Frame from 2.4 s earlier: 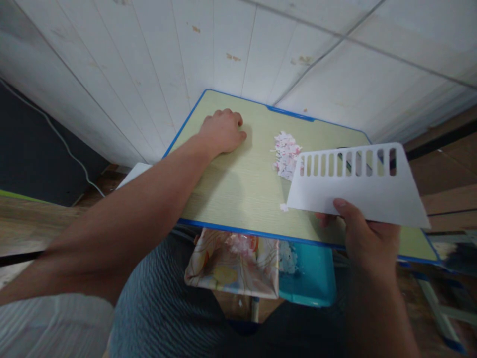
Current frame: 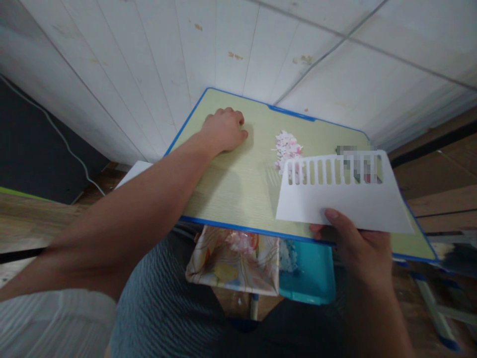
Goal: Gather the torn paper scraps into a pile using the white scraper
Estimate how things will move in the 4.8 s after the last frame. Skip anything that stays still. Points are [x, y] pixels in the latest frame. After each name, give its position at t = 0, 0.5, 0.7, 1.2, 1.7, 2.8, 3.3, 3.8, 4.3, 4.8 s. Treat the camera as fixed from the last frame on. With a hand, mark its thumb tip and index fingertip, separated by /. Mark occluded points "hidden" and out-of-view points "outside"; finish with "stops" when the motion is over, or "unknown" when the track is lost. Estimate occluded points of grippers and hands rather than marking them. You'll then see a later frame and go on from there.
white slotted plastic scraper: [339, 192] [350, 186] [358, 178] [334, 184] [326, 194] [365, 185] [355, 193] [361, 192] [370, 174] [369, 174]
small white paper scrap: hidden hidden hidden hidden hidden [293, 194] [292, 222] hidden hidden hidden
right hand: [318, 206]/[323, 221] [329, 199]/[335, 205] [331, 186]/[337, 190] [314, 197]/[320, 212] [312, 209]/[317, 224] [336, 194]/[346, 198] [335, 204]/[341, 221] [348, 201]/[357, 202] [345, 179]/[357, 183] [341, 184]/[346, 188]

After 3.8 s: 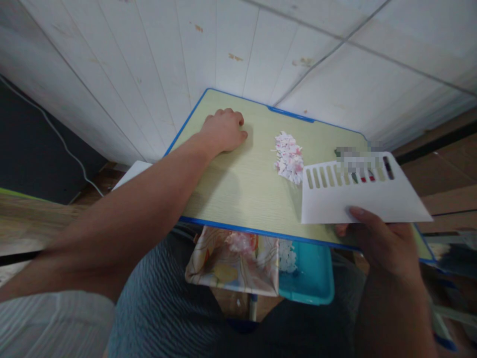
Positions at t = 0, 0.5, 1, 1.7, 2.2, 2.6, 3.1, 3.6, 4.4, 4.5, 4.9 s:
white slotted plastic scraper: [360, 193] [368, 175] [367, 175] [336, 193] [318, 190] [316, 192] [319, 191] [312, 194] [320, 186] [319, 188] [322, 186]
left hand: [244, 135]/[243, 125] [243, 134]/[243, 123] [242, 133]/[243, 125] [238, 132]/[236, 126] [215, 157]/[210, 145] [217, 158]/[214, 144] stops
right hand: [346, 201]/[355, 202] [343, 180]/[356, 183] [340, 184]/[344, 189] [315, 203]/[314, 220] [301, 201]/[302, 203] [302, 206]/[303, 203] [306, 207]/[305, 201] [304, 215]/[303, 206] [306, 200]/[303, 199] [305, 202]/[303, 199] [309, 199]/[307, 200]

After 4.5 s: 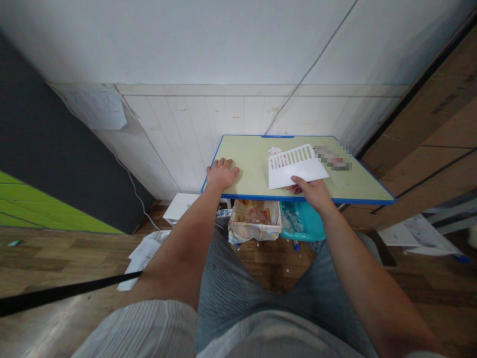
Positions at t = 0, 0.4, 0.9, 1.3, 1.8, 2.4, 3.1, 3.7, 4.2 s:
white slotted plastic scraper: [295, 168] [297, 166] [297, 168] [294, 171] [300, 167] [304, 136] [291, 144] [290, 163] [304, 131]
small white paper scrap: hidden hidden hidden hidden hidden hidden [276, 172] [291, 189] hidden
left hand: [236, 168]/[232, 161] [236, 168]/[231, 161] [236, 167]/[231, 161] [236, 168]/[231, 161] [235, 168]/[231, 162] [243, 151]/[240, 148] [248, 150]/[247, 148] [247, 150]/[246, 147] unknown
right hand: [287, 176]/[292, 179] [290, 174]/[294, 179] [289, 175]/[294, 181] [288, 179]/[294, 181] [298, 171]/[302, 172] [295, 145]/[302, 154] [286, 155]/[293, 167] [292, 171]/[299, 174] [296, 154]/[301, 153]

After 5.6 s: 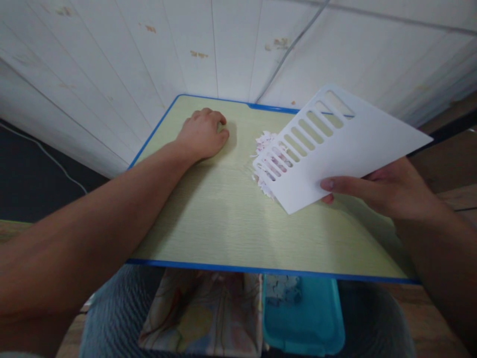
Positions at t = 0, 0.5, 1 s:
white slotted plastic scraper: [335, 151] [305, 184] [305, 186]
right hand: [310, 187]/[328, 183] [282, 231]/[299, 235] [285, 232]/[300, 247]

